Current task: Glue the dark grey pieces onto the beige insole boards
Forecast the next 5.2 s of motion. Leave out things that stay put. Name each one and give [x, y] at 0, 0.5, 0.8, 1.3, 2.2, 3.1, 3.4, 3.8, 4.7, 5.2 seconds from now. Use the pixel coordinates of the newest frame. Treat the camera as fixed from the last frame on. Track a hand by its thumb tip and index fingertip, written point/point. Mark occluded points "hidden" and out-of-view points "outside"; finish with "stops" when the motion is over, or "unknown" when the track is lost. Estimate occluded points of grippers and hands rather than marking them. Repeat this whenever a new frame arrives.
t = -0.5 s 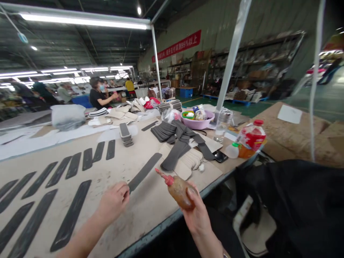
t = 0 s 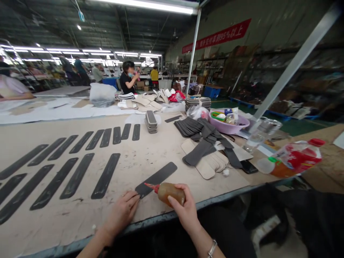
glue squeeze bottle with red nozzle: [169, 194] [161, 195] [175, 183] [184, 178] [177, 192] [187, 176] [188, 175] [187, 181] [191, 182] [199, 181]
dark grey strip: [156, 179] [156, 179] [157, 179] [158, 179] [158, 178] [158, 178] [158, 177] [157, 179] [126, 156] [129, 159]
left hand: [137, 200]/[142, 198] [138, 200]/[142, 199] [139, 200]/[141, 199] [139, 198]/[141, 198] [140, 199]/[142, 198] [141, 196]/[142, 196] [142, 196]/[143, 195] [136, 191]/[138, 195] [124, 169]/[123, 172] [144, 164]/[143, 165]
right hand: [172, 198]/[177, 188] [163, 200]/[164, 190] [177, 187]/[179, 180] [184, 181]/[188, 174] [178, 195]/[181, 187] [187, 178]/[191, 173] [188, 178]/[192, 173] [189, 179]/[193, 175] [195, 180]/[198, 176] [208, 181]/[209, 177]

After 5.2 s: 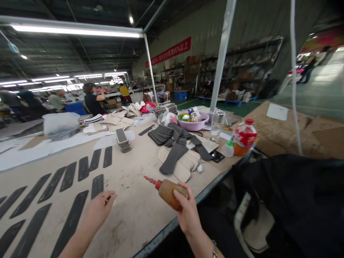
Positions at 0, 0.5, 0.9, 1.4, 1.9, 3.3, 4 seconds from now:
glue squeeze bottle with red nozzle: [171, 194] [192, 187] [190, 188] [178, 197] [144, 228] [146, 226] [170, 204]
dark grey strip: [173, 158] [176, 155] [174, 156] [145, 196] [137, 210] stops
left hand: [116, 196]/[116, 197] [169, 170]/[169, 172] [167, 167]/[168, 172] [126, 220]/[129, 216] [118, 245]/[125, 240] [119, 243]/[124, 240] [120, 243]/[124, 240]
right hand: [178, 191]/[182, 186] [200, 185]/[201, 182] [197, 186]/[199, 182] [182, 196]/[186, 189] [147, 233]/[149, 218] [150, 229]/[151, 216] [172, 206]/[173, 198]

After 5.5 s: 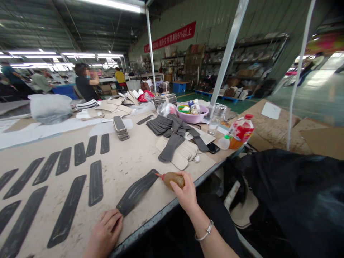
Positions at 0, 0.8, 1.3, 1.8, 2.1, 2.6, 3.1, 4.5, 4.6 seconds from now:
glue squeeze bottle with red nozzle: [173, 181] [179, 182] [178, 181] [175, 183] [177, 182] [187, 176] [188, 176] [145, 210] [148, 206]
dark grey strip: [137, 191] [127, 174] [96, 140] [109, 172] stops
dark grey strip: hidden [172, 148] [172, 148] [172, 148] [172, 148] [174, 145] [172, 144] [140, 192] [141, 193]
left hand: [120, 220]/[124, 218] [105, 180]/[108, 183] [97, 145]/[95, 148] [115, 189]/[117, 191] [115, 187]/[116, 190] [165, 158]/[165, 158] [170, 155]/[168, 154] [121, 224]/[127, 219] [121, 223]/[126, 219]
right hand: [175, 182]/[177, 175] [182, 179]/[186, 173] [182, 177]/[184, 173] [180, 179]/[182, 174] [182, 179]/[184, 174] [196, 174]/[196, 171] [196, 174]/[196, 171] [149, 215]/[148, 204] [152, 210]/[152, 200]

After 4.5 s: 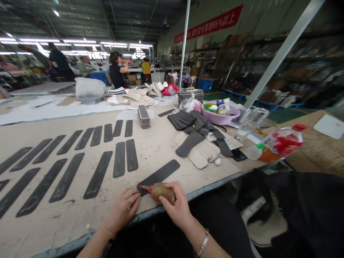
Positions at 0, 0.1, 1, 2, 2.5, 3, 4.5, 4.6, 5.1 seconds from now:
glue squeeze bottle with red nozzle: [162, 193] [165, 190] [178, 185] [190, 181] [177, 184] [193, 172] [199, 177] stops
dark grey strip: [159, 176] [159, 177] [159, 176] [159, 176] [158, 176] [158, 176] [147, 122] [146, 128] [145, 143]
left hand: [138, 198]/[143, 196] [139, 197]/[143, 196] [139, 196]/[143, 196] [140, 196]/[142, 196] [141, 196]/[142, 194] [141, 195]/[141, 193] [140, 119]/[138, 121] [144, 135]/[143, 136] [153, 153]/[152, 156]
right hand: [165, 198]/[165, 188] [167, 195]/[169, 186] [179, 187]/[182, 179] [191, 183]/[194, 177] [180, 187]/[182, 180] [194, 174]/[198, 169] [205, 176]/[207, 172] [205, 176]/[206, 172] [209, 175]/[210, 172]

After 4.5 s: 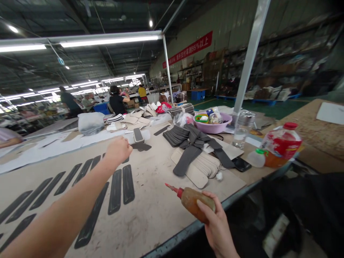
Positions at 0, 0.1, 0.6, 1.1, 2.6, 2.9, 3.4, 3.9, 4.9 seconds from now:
glue squeeze bottle with red nozzle: [196, 204] [195, 204] [197, 202] [205, 199] [158, 242] [167, 233] [192, 204] [165, 236] [194, 213]
dark grey strip: [140, 146] [139, 153] [142, 167] [143, 170] stops
dark grey strip: [187, 161] [187, 161] [187, 161] [190, 156] [150, 221] [150, 220] [152, 218] [153, 218] [155, 216]
left hand: [129, 147]/[128, 148] [136, 161]/[135, 162] [149, 179]/[149, 181] [183, 170]/[182, 170] [133, 249]/[139, 246] [133, 248]/[139, 245] stops
right hand: [201, 201]/[205, 194] [200, 202]/[204, 194] [204, 200]/[207, 194] [215, 197]/[216, 192] [161, 246]/[163, 232] [170, 235]/[171, 225] [192, 206]/[196, 199] [168, 238]/[171, 224] [194, 214]/[198, 206]

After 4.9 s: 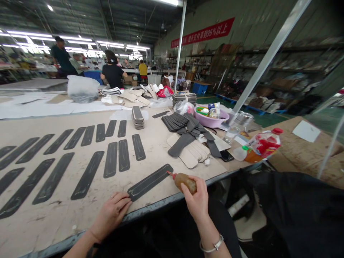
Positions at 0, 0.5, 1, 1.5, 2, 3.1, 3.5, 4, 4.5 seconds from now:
glue squeeze bottle with red nozzle: [184, 183] [177, 184] [185, 177] [180, 187] [185, 183] [193, 178] [196, 176] [193, 177] [193, 179]
dark grey strip: [150, 182] [150, 181] [149, 181] [150, 181] [150, 181] [155, 137] [154, 140] stops
dark grey strip: hidden hidden hidden [180, 144] [180, 144] [180, 144] [181, 141] [182, 140] [171, 150]
left hand: [129, 203]/[132, 202] [130, 203]/[132, 202] [130, 203]/[133, 200] [129, 201]/[132, 201] [129, 197]/[133, 199] [156, 148]/[155, 151] [174, 152]/[172, 151] [174, 151]/[174, 154] [150, 163]/[152, 165]
right hand: [184, 184]/[188, 179] [178, 186]/[181, 180] [186, 178]/[190, 174] [181, 187]/[184, 180] [185, 183]/[189, 177] [202, 177]/[200, 173] [205, 175]/[202, 173] [202, 174]/[199, 173] [203, 177]/[201, 173]

